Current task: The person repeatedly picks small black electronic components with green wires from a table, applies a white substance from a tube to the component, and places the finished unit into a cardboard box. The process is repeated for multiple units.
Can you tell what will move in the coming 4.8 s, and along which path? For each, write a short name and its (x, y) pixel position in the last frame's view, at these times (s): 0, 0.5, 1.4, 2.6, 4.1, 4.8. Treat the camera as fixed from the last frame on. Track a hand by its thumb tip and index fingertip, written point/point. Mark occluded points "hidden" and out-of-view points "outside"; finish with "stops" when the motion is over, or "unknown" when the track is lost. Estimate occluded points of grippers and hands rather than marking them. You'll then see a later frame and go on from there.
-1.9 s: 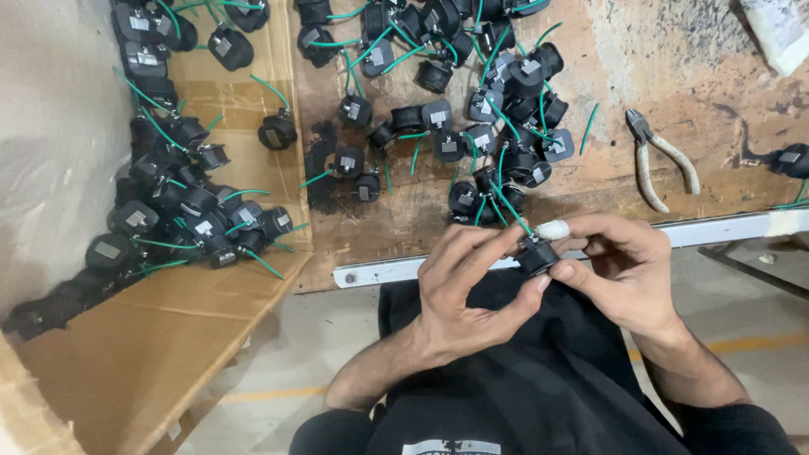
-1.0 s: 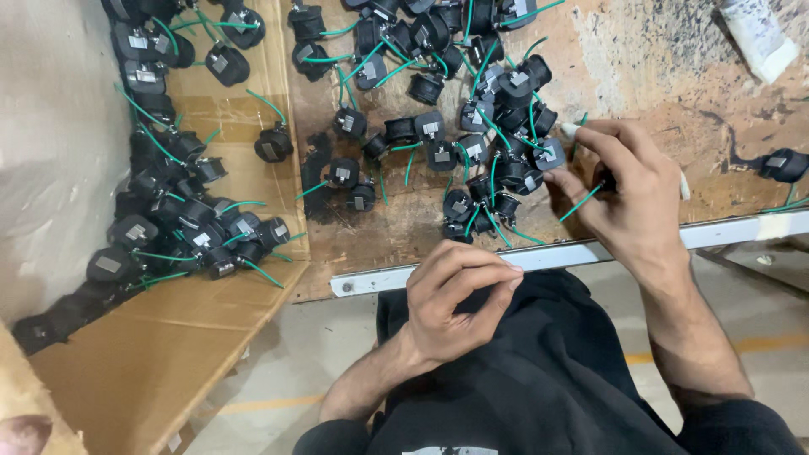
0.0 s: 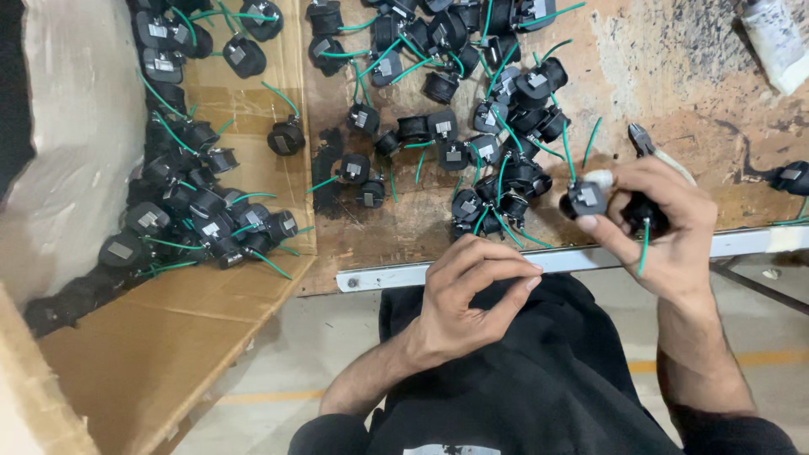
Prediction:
white glue tube: (777, 45) (777, 45) (777, 45) (706, 191) (633, 250) (648, 266)
black component with green wire: (645, 215) (584, 259) (616, 254) hidden hidden hidden
black component with green wire: (584, 200) (548, 269) (529, 267) (524, 251) (529, 253) (521, 242)
left hand: (533, 277)/(531, 268) (538, 287)/(530, 240) (523, 283)/(512, 243) (521, 269)/(511, 223) (528, 274)/(516, 228) (526, 261)/(509, 219)
right hand: (580, 218)/(599, 182) (565, 286)/(545, 250) (556, 274)/(567, 234) (747, 205)/(722, 187) (673, 250)/(648, 228) (678, 266)/(677, 235)

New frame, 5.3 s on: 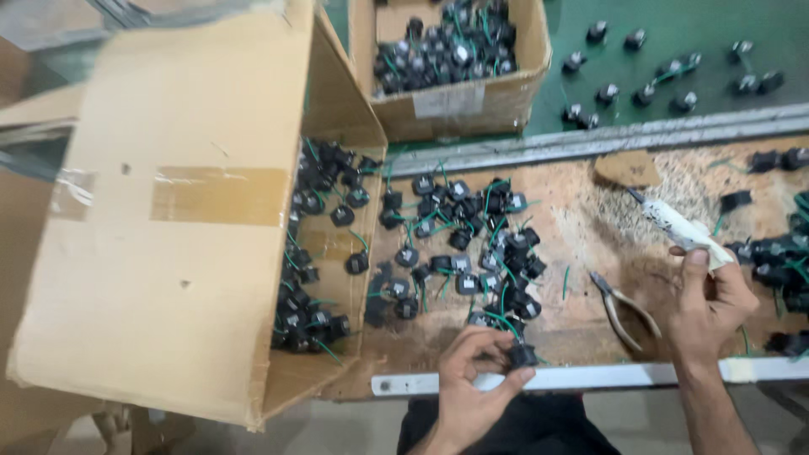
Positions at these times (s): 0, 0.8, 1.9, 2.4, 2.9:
white glue tube: (680, 229) (636, 225) stops
black component with green wire: (521, 356) (547, 364) hidden hidden hidden
left hand: (527, 372)/(511, 341) (544, 361)/(556, 343) (488, 342)/(482, 318) (495, 332)/(495, 299) (564, 430)/(586, 401)
right hand: (697, 253)/(687, 247) (562, 329)/(560, 316) (535, 331)/(543, 308) (521, 330)/(531, 306) (493, 441)/(506, 419)

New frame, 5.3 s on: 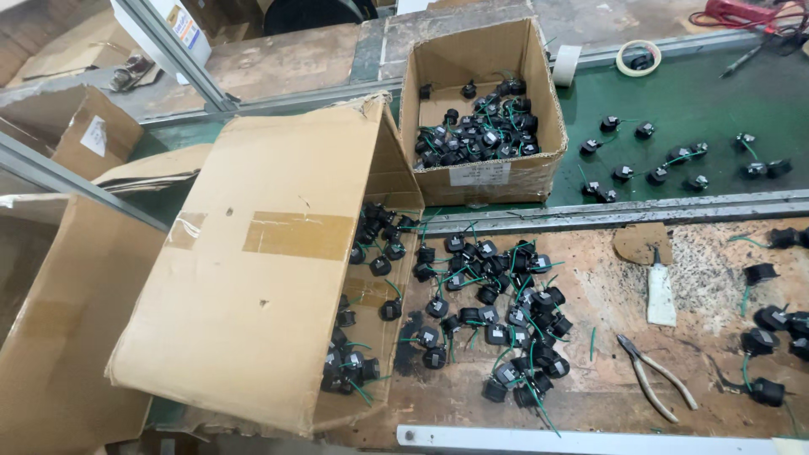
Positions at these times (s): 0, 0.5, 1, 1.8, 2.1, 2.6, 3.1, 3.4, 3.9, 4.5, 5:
black component with green wire: hidden hidden hidden hidden (625, 429) outside outside outside outside outside outside

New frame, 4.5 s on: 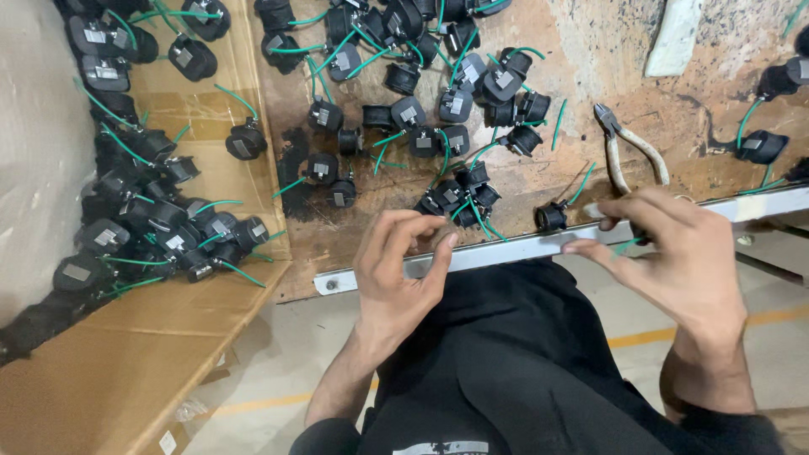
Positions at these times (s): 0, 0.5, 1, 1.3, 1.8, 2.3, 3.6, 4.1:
black component with green wire: (641, 233) (594, 224) (588, 225) (581, 231) (575, 223) (568, 226) (605, 212) (588, 233)
black component with green wire: (550, 217) (546, 209) (561, 222) (566, 213) (549, 226) (537, 215) (595, 187) (572, 210)
black component with green wire: (523, 140) (523, 140) (523, 140) (523, 140) (523, 140) (523, 140) (573, 159) (568, 184)
left hand: (450, 237)/(440, 224) (469, 223)/(461, 211) (471, 221)/(469, 208) stops
right hand: (575, 253)/(606, 214) (548, 228)/(562, 196) (567, 240)/(559, 198) (561, 248)/(548, 189) (549, 251)/(556, 207) (552, 232)/(552, 199) (604, 157)/(600, 137) (611, 185)/(561, 165)

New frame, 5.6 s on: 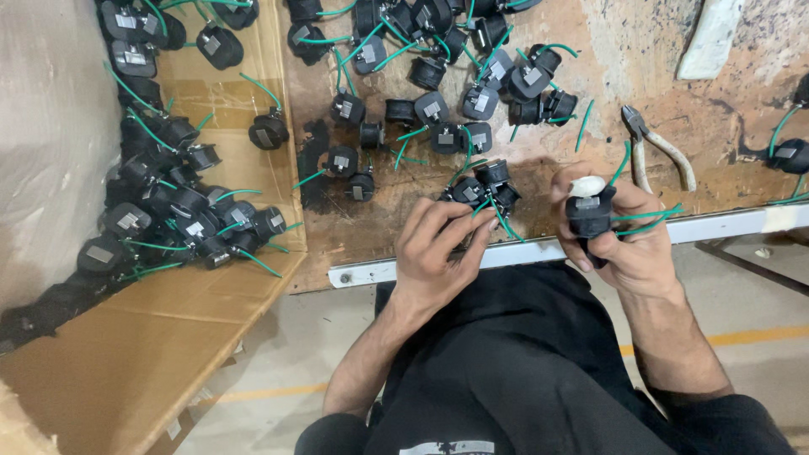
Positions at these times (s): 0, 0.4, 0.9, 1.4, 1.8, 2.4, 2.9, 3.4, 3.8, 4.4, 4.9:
white glue tube: (709, 38) (709, 38) (709, 38) (709, 38) (709, 38) (709, 38) (724, 10) (767, 101) (635, 281) (629, 281) (627, 278)
black component with green wire: (588, 215) (612, 212) (636, 103) (627, 207) (591, 246) hidden hidden hidden hidden hidden hidden
black component with green wire: (560, 106) (560, 106) (560, 106) (566, 186) (522, 241) (522, 241) (520, 237) (529, 238) (525, 240) stops
left hand: (488, 224)/(489, 211) (488, 224)/(489, 212) (487, 223)/(488, 212) (502, 236)/(500, 224) (527, 264)/(508, 208) (524, 267)/(507, 215) (525, 264)/(499, 208) (534, 268)/(514, 212) (531, 264)/(513, 214) stops
right hand: (604, 241)/(572, 196) (613, 245)/(624, 173) (558, 139)/(597, 95) (558, 202)/(604, 174) (526, 257)/(564, 223) (765, 106)/(755, 117) (717, 74)/(798, 2) (801, 158)/(767, 142) (692, 275)/(658, 232) (674, 273)/(651, 234) (674, 270)/(651, 232)

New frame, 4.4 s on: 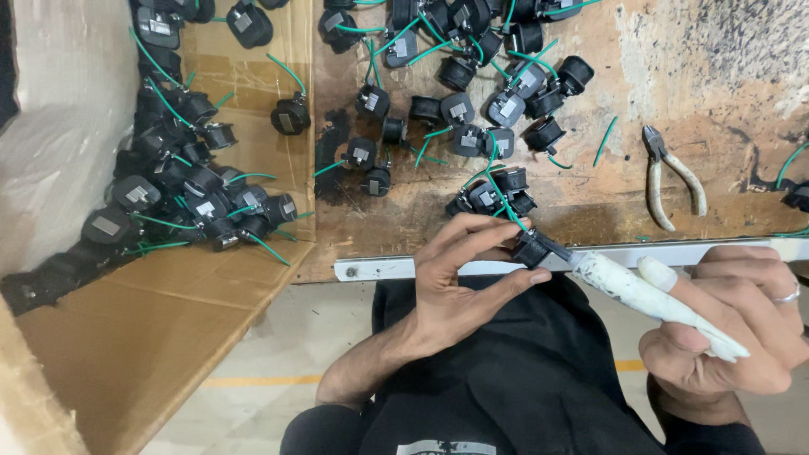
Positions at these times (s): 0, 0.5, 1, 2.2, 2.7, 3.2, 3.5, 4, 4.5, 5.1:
white glue tube: (645, 298) (641, 296) (641, 296) (758, 172) (726, 61) stops
black component with green wire: (532, 248) (532, 245) (532, 245) (525, 254) (535, 248) (541, 270) (583, 247) hidden hidden hidden
black component with green wire: (521, 202) (521, 202) (521, 202) (521, 202) (521, 202) (521, 202) (521, 202) (521, 202) (518, 207) (546, 240)
left hand: (536, 273)/(521, 221) (534, 270)/(522, 220) (536, 271)/(523, 219) (523, 276)/(516, 229) (524, 265)/(526, 252) (528, 289)/(525, 287) (523, 284)/(510, 271) (474, 243)/(468, 240) (490, 248)/(484, 241) (506, 265)/(505, 242)
right hand: (677, 294)/(657, 254) (678, 292)/(657, 252) (679, 294)/(655, 254) (797, 203)/(743, 177) (629, 225)/(646, 193) (590, 273)/(614, 252) (650, 248)/(669, 244) (658, 206)/(677, 191) (523, 230)/(518, 190) (526, 258)/(551, 223)

